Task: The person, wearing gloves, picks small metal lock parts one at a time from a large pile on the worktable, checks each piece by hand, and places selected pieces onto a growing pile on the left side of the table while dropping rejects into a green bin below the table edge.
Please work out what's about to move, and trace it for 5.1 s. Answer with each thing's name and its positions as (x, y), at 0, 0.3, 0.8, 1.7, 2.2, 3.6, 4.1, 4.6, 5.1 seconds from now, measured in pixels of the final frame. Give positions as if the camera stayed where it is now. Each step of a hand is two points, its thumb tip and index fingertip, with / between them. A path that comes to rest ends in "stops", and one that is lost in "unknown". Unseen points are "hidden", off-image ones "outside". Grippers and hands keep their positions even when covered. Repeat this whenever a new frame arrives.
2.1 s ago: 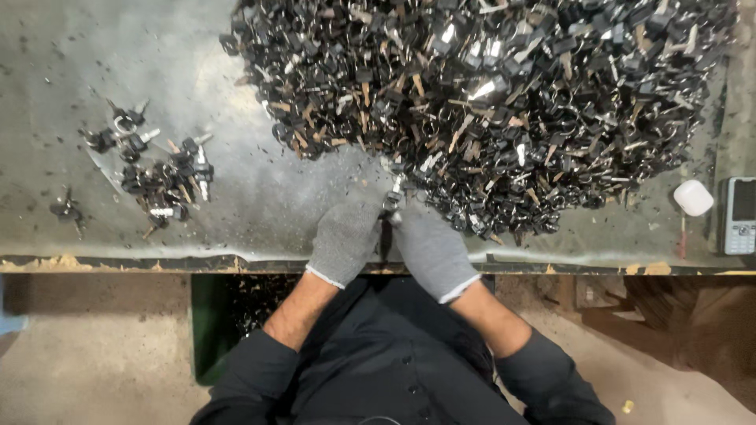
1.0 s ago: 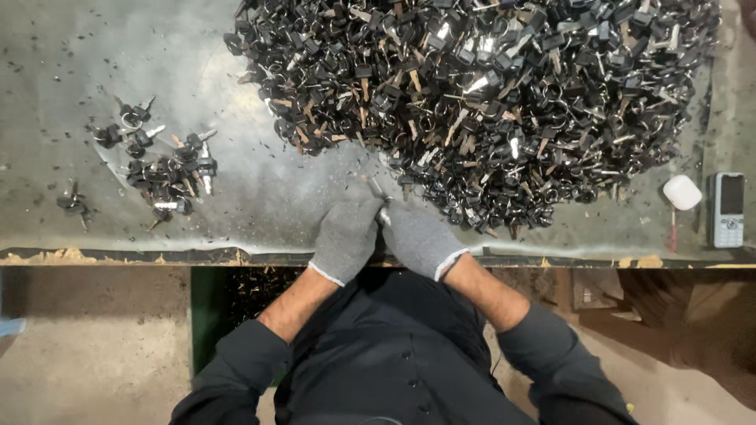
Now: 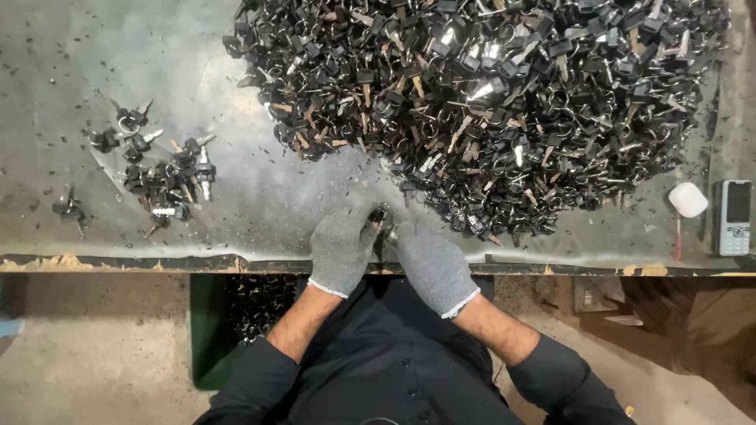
black-headed keys on a ring: (378, 217) (388, 209) (388, 207) (382, 233) (387, 210) (393, 195) (388, 207) (379, 200) (380, 207)
small metal trimming blade: (392, 234) (387, 224) (398, 226) (400, 238) (398, 218) (398, 209) (394, 218) (391, 228) (391, 216)
left hand: (371, 224)/(376, 206) (370, 232)/(387, 205) (374, 231)/(380, 212) (375, 225)/(388, 204) (378, 222)/(381, 205) (375, 215)/(382, 197) (372, 220)/(385, 201) (375, 226)/(371, 221) (363, 219)/(358, 219)
right hand: (406, 244)/(413, 232) (397, 240)/(405, 231) (408, 237)/(412, 221) (400, 248)/(407, 233) (397, 238)/(406, 228) (403, 215)/(408, 208) (393, 232)/(397, 208) (399, 236)/(404, 219) (387, 232)/(405, 229)

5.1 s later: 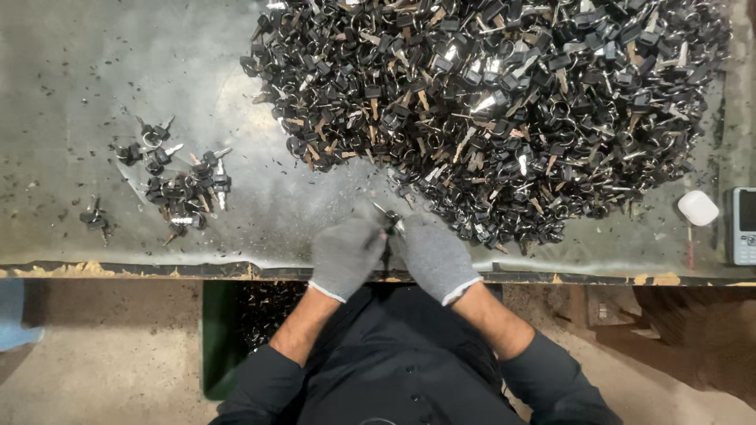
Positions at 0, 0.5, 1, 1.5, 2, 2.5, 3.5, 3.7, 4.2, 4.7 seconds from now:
black-headed keys on a ring: (389, 217) (220, 204) stops
black-headed keys on a ring: (403, 188) (400, 193) (402, 212) (396, 212) (388, 208) (393, 212) (391, 223) (392, 218) (397, 220) (394, 207)
left hand: (372, 229)/(367, 229) (409, 198)/(393, 190) (380, 230)/(383, 217) (381, 226)/(380, 204) (380, 225)/(382, 207) (379, 233)/(389, 216) (375, 234)/(388, 216) (377, 242)/(391, 218) (394, 226)/(396, 211) (382, 233)/(388, 216)
right hand: (396, 241)/(413, 239) (411, 247)/(419, 221) (399, 245)/(402, 230) (405, 235)/(413, 224) (413, 231)/(415, 215) (399, 241)/(403, 231) (408, 248)/(410, 239) (397, 249)/(405, 242) (403, 253)/(411, 245) (408, 236)/(414, 222)

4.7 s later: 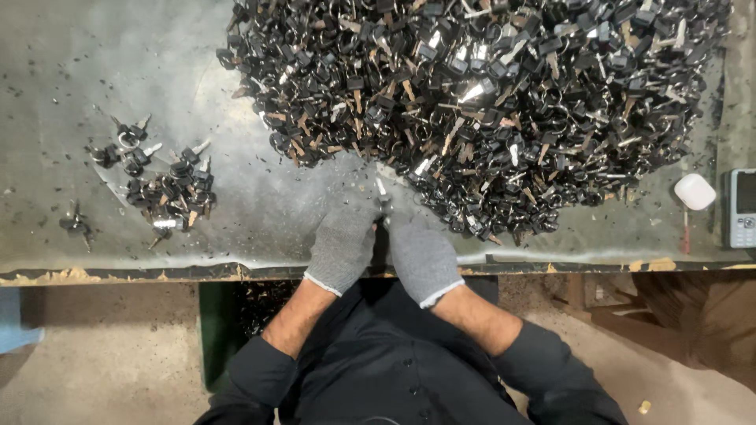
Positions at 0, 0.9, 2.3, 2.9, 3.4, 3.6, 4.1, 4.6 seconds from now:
black-headed keys on a ring: (384, 201) (384, 195) hidden hidden (210, 210) stops
black-headed keys on a ring: hidden hidden hidden (386, 200) (397, 239) (397, 235) (400, 224) (408, 178)
small metal trimming blade: (387, 222) (385, 223) (424, 238) (433, 231) (420, 230) (416, 228) (424, 212) (413, 193)
left hand: (372, 227)/(378, 210) (370, 228)/(382, 209) (404, 167)/(396, 155) (369, 186)/(371, 176) (393, 243)/(400, 236) (394, 242)/(400, 233) (391, 225)/(392, 215) (379, 211)/(390, 194)
right hand: (399, 230)/(405, 215) (390, 235)/(394, 222) (412, 247)/(419, 212) (423, 247)/(430, 216) (393, 258)/(408, 216) (400, 254)/(409, 209) (404, 229)/(415, 204) (411, 204)/(422, 181)

